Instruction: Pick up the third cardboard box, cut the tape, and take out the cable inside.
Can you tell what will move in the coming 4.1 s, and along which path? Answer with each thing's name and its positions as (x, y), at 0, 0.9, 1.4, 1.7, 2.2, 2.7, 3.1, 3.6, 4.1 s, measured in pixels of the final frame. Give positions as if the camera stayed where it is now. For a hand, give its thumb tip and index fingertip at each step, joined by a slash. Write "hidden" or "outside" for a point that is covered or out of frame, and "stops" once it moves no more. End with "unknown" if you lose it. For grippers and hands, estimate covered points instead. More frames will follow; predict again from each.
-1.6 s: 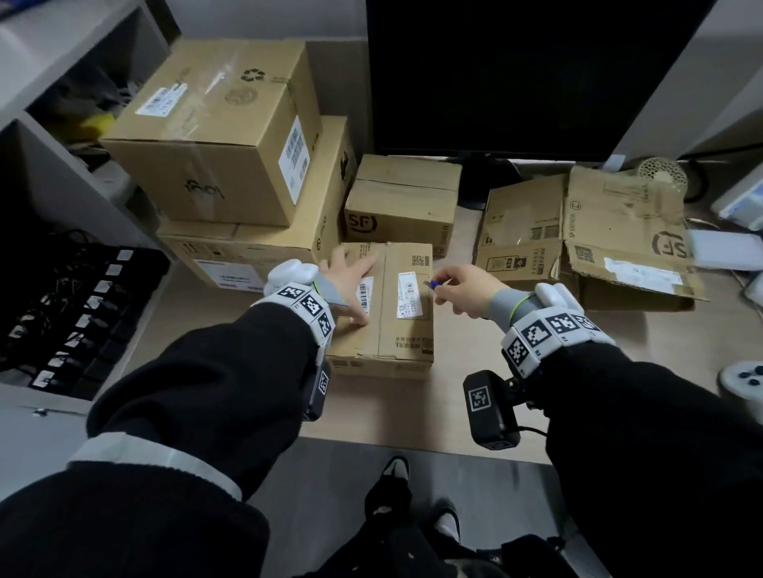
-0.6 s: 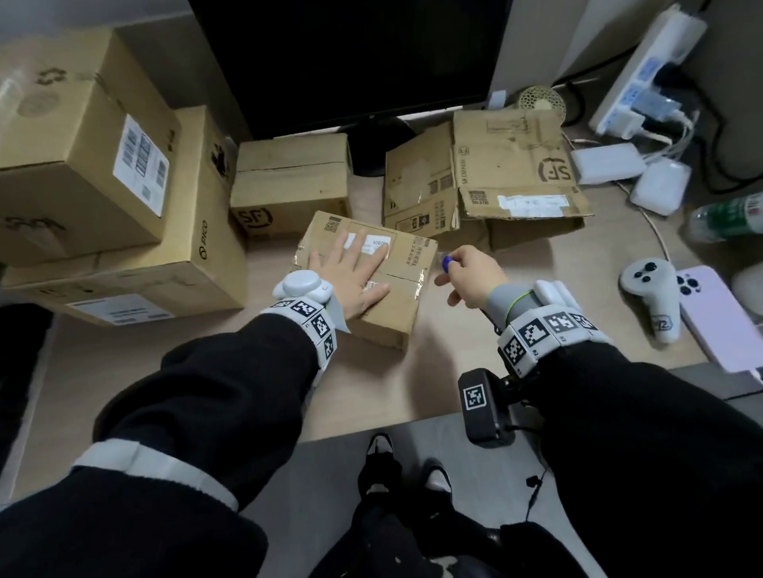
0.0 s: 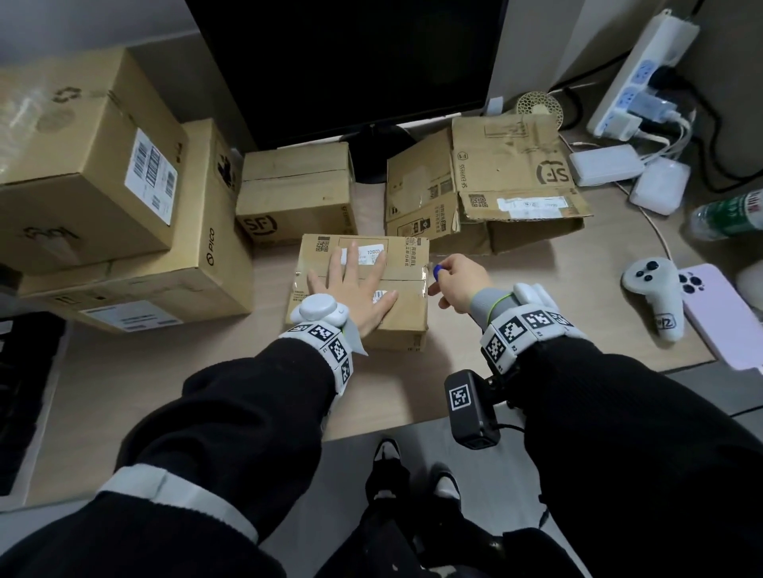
small SF cardboard box with white labels: (361, 288) (360, 290) (362, 290) (363, 291) (366, 293) (346, 297) (337, 299) (338, 300) (346, 303)
blue pen-style cutter: (438, 272) (436, 290) (439, 303) (439, 305) (408, 265) (319, 269) (302, 276) (306, 279) (318, 279)
left hand: (392, 289)/(380, 250) (394, 290)/(383, 253) (394, 290)/(383, 252) (394, 288)/(382, 250) (343, 273)/(300, 239) (335, 281)/(331, 294) (335, 279)/(332, 289) (335, 281)/(335, 295) (328, 296)/(327, 304)
right hand: (445, 268)/(435, 270) (440, 288)/(430, 300) (440, 300)/(431, 310) (444, 304)/(433, 315) (409, 268)/(401, 273) (315, 274)/(323, 266) (307, 279)/(306, 276) (311, 279)/(313, 277) (320, 280)/(326, 281)

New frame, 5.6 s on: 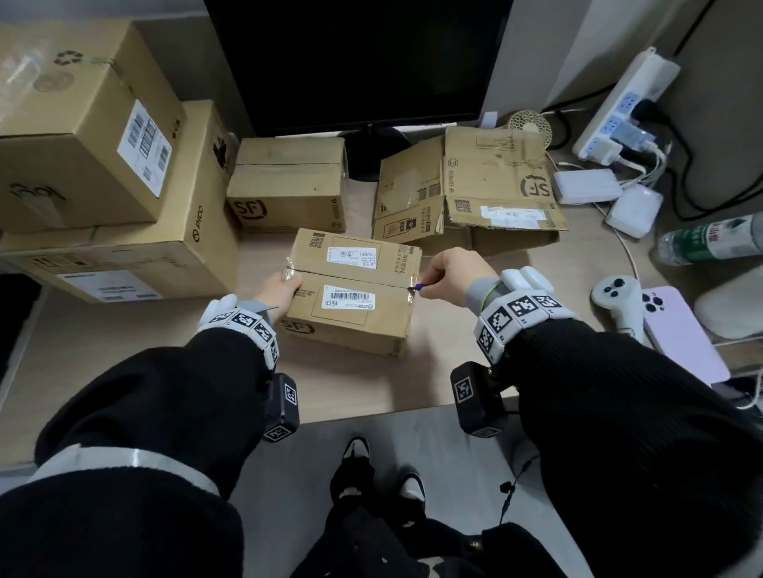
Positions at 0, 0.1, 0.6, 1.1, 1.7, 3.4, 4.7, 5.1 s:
blue pen-style cutter: (420, 287) (434, 292) (428, 253) (422, 251) (408, 222) (444, 266) (392, 209) (392, 221)
left hand: (300, 274)/(302, 284) (300, 273)/(301, 284) (337, 260)/(316, 228) (350, 296)/(355, 269) (341, 294)/(326, 283) (263, 278)/(269, 256) unknown
right hand: (422, 290)/(425, 289) (436, 297)/(437, 295) (412, 261)/(422, 263) (417, 263)/(421, 261) (399, 235)/(407, 234) (426, 263)/(437, 259) (396, 232)/(400, 223) (364, 242)/(400, 240)

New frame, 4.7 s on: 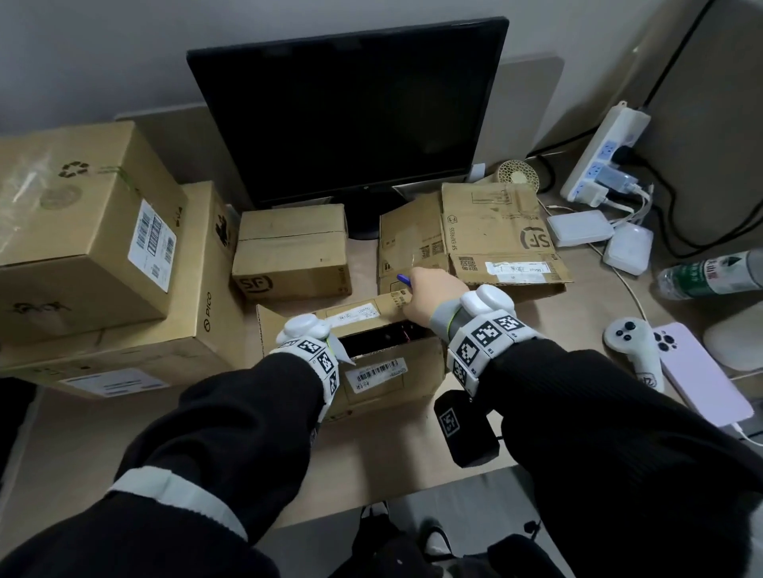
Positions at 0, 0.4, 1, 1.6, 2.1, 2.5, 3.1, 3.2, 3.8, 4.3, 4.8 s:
small SF cardboard box with white labels: (376, 355) (373, 356) (377, 357) (355, 354) (355, 354) hidden hidden hidden hidden hidden hidden
blue pen-style cutter: (405, 280) (407, 292) (412, 283) (408, 230) (308, 232) outside outside outside outside outside outside
bundle of black and red cables: hidden hidden hidden (316, 271) (172, 215) outside hidden hidden outside outside outside
right hand: (412, 302)/(414, 294) (380, 315)/(416, 309) (389, 298)/(421, 300) (391, 235)/(407, 247) (283, 218)/(303, 264) outside outside unknown

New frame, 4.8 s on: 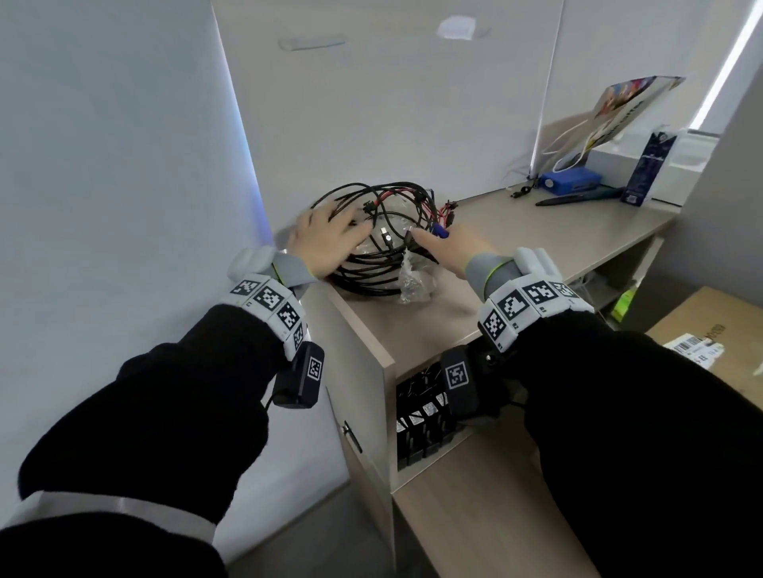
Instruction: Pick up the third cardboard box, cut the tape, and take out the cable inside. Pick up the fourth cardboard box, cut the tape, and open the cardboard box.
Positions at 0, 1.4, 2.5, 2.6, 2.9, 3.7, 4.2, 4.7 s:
blue pen-style cutter: (440, 231) outside outside outside outside outside outside outside
left hand: (378, 224)/(361, 211) outside outside outside outside outside outside outside
right hand: (417, 232)/(443, 255) outside outside outside outside outside outside outside

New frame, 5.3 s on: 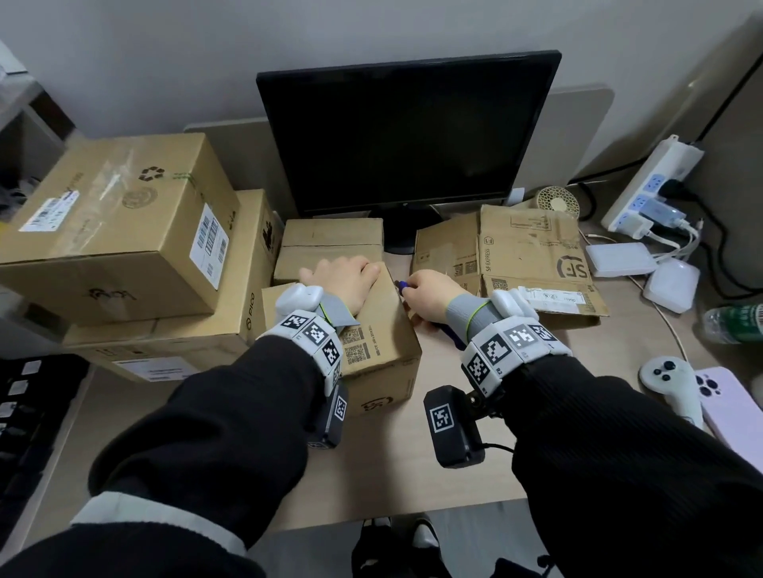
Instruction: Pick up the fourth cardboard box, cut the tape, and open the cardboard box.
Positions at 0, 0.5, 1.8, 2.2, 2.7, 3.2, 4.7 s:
blue pen-style cutter: (427, 307) (404, 285) (436, 324) (430, 322) (421, 317) (418, 311) (426, 322)
right hand: (410, 292)/(402, 306) (414, 293)/(407, 305) (415, 311)/(418, 316) (427, 303)/(426, 324) (429, 322)/(428, 340) (429, 311)/(427, 330) (440, 330)/(435, 342)

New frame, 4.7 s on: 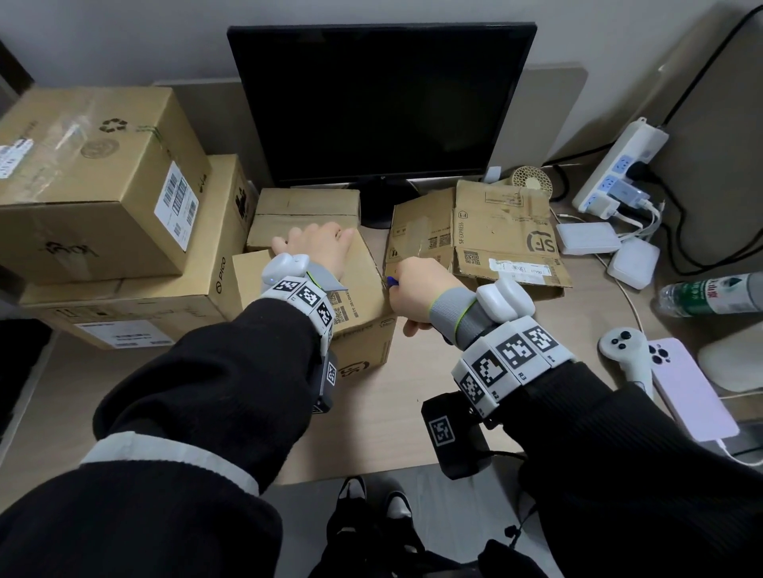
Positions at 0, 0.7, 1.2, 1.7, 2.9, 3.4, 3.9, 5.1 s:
small SF cardboard box with white labels: (336, 301) (321, 316) (339, 319) (348, 305) (328, 328) (326, 330) (325, 327) (318, 328)
blue pen-style cutter: (395, 284) (442, 302) (413, 292) (442, 274) (413, 349) (405, 346) (415, 352) (327, 282)
left hand: (339, 231)/(336, 248) (376, 263)/(338, 256) (330, 252)/(326, 247) (297, 256)/(312, 256) (374, 281)/(379, 279) (370, 283)/(379, 283) (368, 282)/(383, 282) (276, 280)/(274, 247)
right hand: (408, 291)/(403, 303) (407, 277)/(398, 288) (414, 297)/(413, 312) (429, 237)/(422, 250) (395, 317)/(390, 315) (393, 317)/(386, 313) (393, 329)/(385, 325) (322, 288)/(321, 283)

